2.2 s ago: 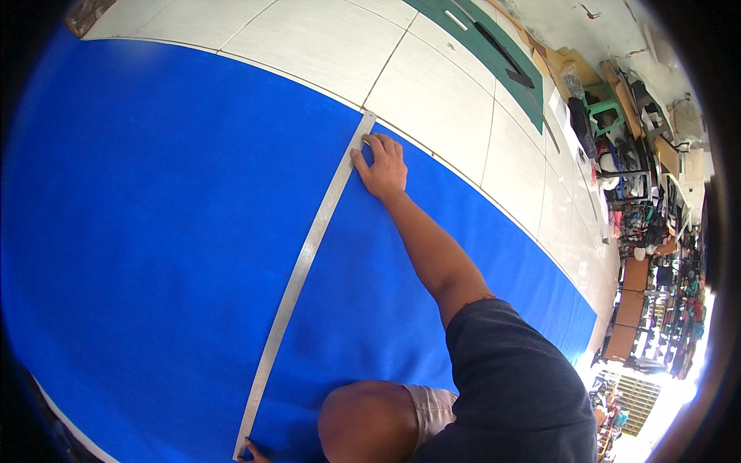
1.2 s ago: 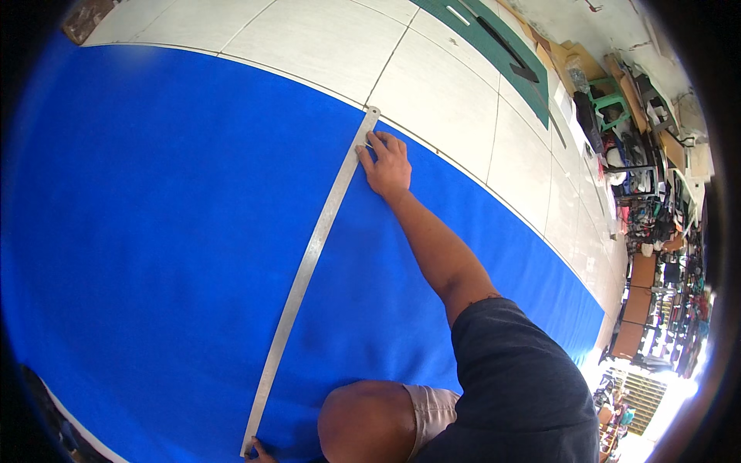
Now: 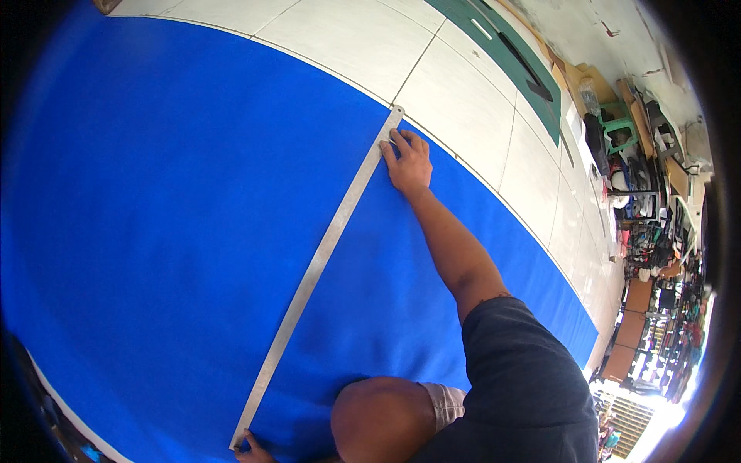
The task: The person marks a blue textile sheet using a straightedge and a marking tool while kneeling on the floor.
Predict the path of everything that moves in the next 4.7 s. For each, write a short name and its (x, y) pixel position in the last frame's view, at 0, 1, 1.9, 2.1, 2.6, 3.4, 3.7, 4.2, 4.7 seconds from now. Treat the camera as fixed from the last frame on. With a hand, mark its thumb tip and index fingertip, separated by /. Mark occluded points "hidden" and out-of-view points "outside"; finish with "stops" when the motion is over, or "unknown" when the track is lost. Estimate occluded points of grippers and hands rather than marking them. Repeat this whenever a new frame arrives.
long steel ruler: (315, 269) (316, 269) (316, 270) (315, 275) (298, 307) (289, 329) (287, 327) (288, 327) (272, 356)
right hand: (384, 145)/(394, 132) (385, 145)/(395, 134) (384, 145)/(394, 132) (385, 146)/(395, 133) (382, 137)/(390, 125) (399, 105)/(408, 96) (400, 103)/(409, 93) (402, 104)/(410, 95) (358, 109)/(362, 101)

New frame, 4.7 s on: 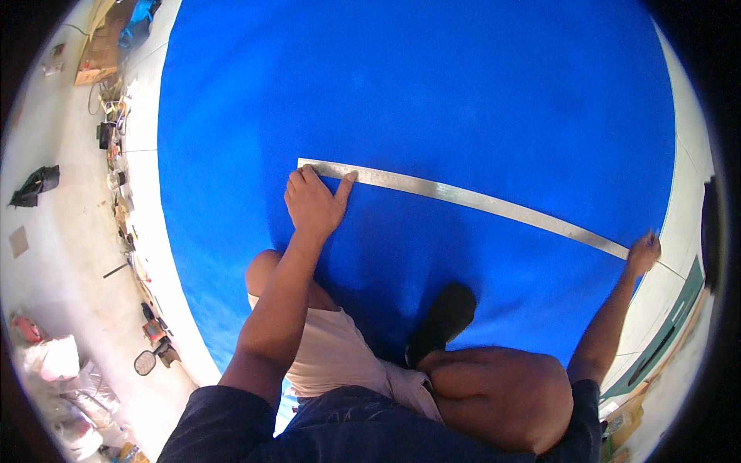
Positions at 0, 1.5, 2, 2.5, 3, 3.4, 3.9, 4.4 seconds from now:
long steel ruler: (469, 198) (403, 183) (469, 192) (501, 201) (497, 216) (491, 214) (489, 203) (482, 198)
small marking pencil: hidden (322, 150) (494, 192) (619, 245) (651, 267) (642, 262) (626, 254) (533, 217)
left hand: (351, 177)/(308, 171) (376, 175)/(319, 164) (371, 176)/(320, 165) (341, 177)/(297, 165) (324, 179)/(283, 167) (325, 182)/(283, 169) (337, 177)/(292, 165) (346, 177)/(297, 167)
right hand: (650, 230)/(650, 230) (313, 155)/(315, 153) (490, 193)/(490, 189) (620, 237)/(618, 237) (651, 258)/(650, 260) (650, 256)/(649, 258) (626, 244)/(624, 244) (530, 215)/(530, 211)

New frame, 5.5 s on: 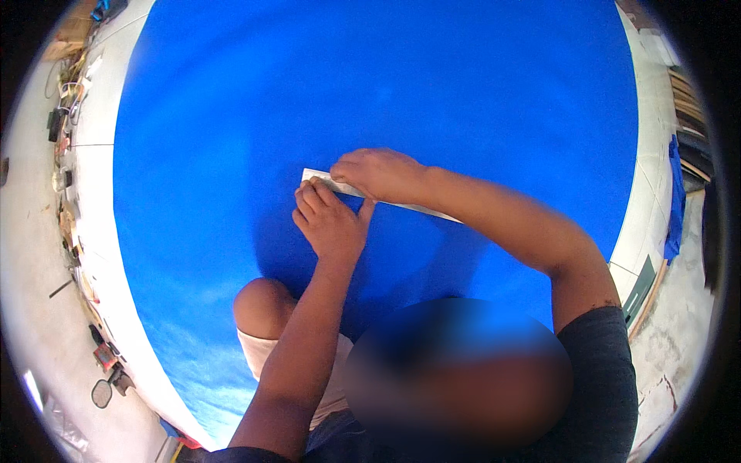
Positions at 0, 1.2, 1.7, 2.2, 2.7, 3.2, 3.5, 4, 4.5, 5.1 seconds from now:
long steel ruler: (446, 216) (408, 203) (424, 207) (430, 212) (460, 212) (387, 193) (371, 191) (349, 186) (333, 181) (333, 180)
small marking pencil: hidden (306, 157) (315, 154) (386, 186) (449, 217) (496, 244) (501, 246) (480, 251) (444, 255) (445, 254)
left hand: (372, 197)/(314, 179) (374, 196)/(315, 178) (375, 195)/(316, 178) (377, 194)/(315, 178) (363, 191)/(306, 171) (222, 163)/(187, 163) (217, 159)/(190, 159) (224, 160)/(192, 158) (225, 160)/(192, 159) (230, 162)/(195, 159)
right hand: (351, 188)/(340, 179) (304, 164)/(306, 162) (309, 161)/(311, 158) (356, 182)/(356, 176) (503, 224)/(494, 216) (495, 242)/(490, 230) (496, 244)/(500, 228) (479, 249)/(481, 223) (444, 254)/(444, 224) (446, 252)/(448, 221)

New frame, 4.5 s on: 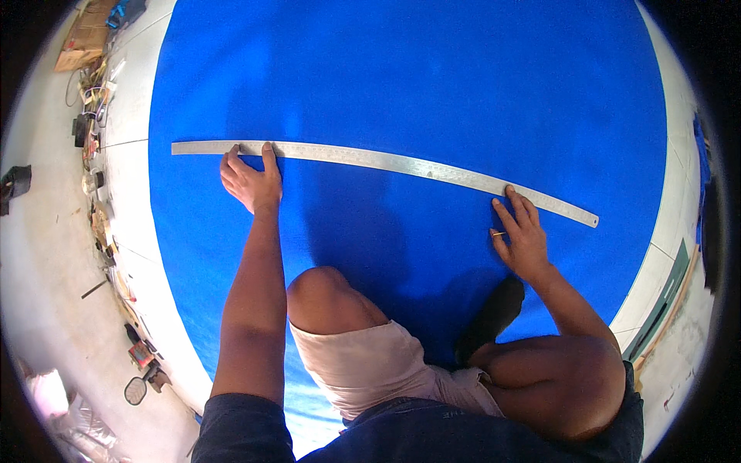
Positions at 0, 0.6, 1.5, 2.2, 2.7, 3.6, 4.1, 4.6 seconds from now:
right hand: (498, 233)/(498, 201) (500, 231)/(501, 198) (502, 228)/(506, 196) (494, 233)/(498, 200) (484, 234)/(482, 202) (500, 231)/(500, 202) stops

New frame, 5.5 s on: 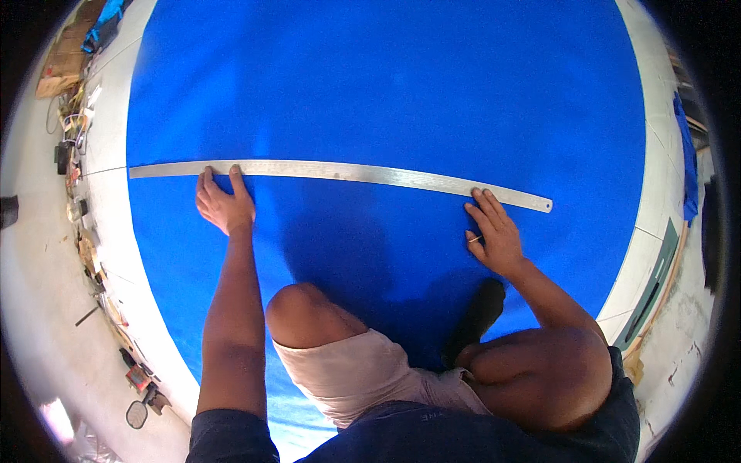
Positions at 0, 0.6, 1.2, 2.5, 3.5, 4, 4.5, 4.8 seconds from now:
long steel ruler: (347, 172) (362, 175) (352, 174) (332, 173) stops

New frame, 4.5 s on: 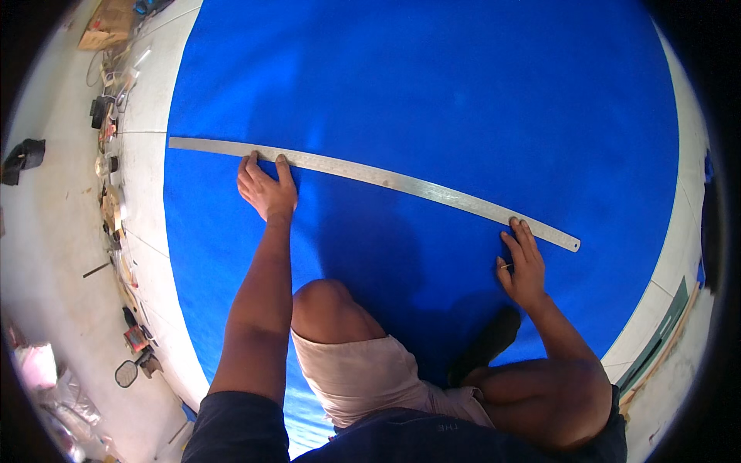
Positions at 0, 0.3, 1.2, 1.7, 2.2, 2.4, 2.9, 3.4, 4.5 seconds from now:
long steel ruler: (383, 178) (387, 177) (384, 176) (350, 168) (308, 166) (309, 169) (346, 177) (349, 156) (254, 146)
small marking pencil: (505, 266) (506, 265) (507, 266) (511, 255) (524, 262) (529, 265) (540, 271) hidden (176, 116)
right hand: (504, 259)/(506, 234) (505, 259)/(507, 235) (505, 257)/(508, 234) (508, 260)/(510, 236) (515, 277)/(520, 228) (522, 274)/(534, 224) (519, 286)/(541, 243) (531, 262)/(554, 225) (173, 125)/(178, 124)

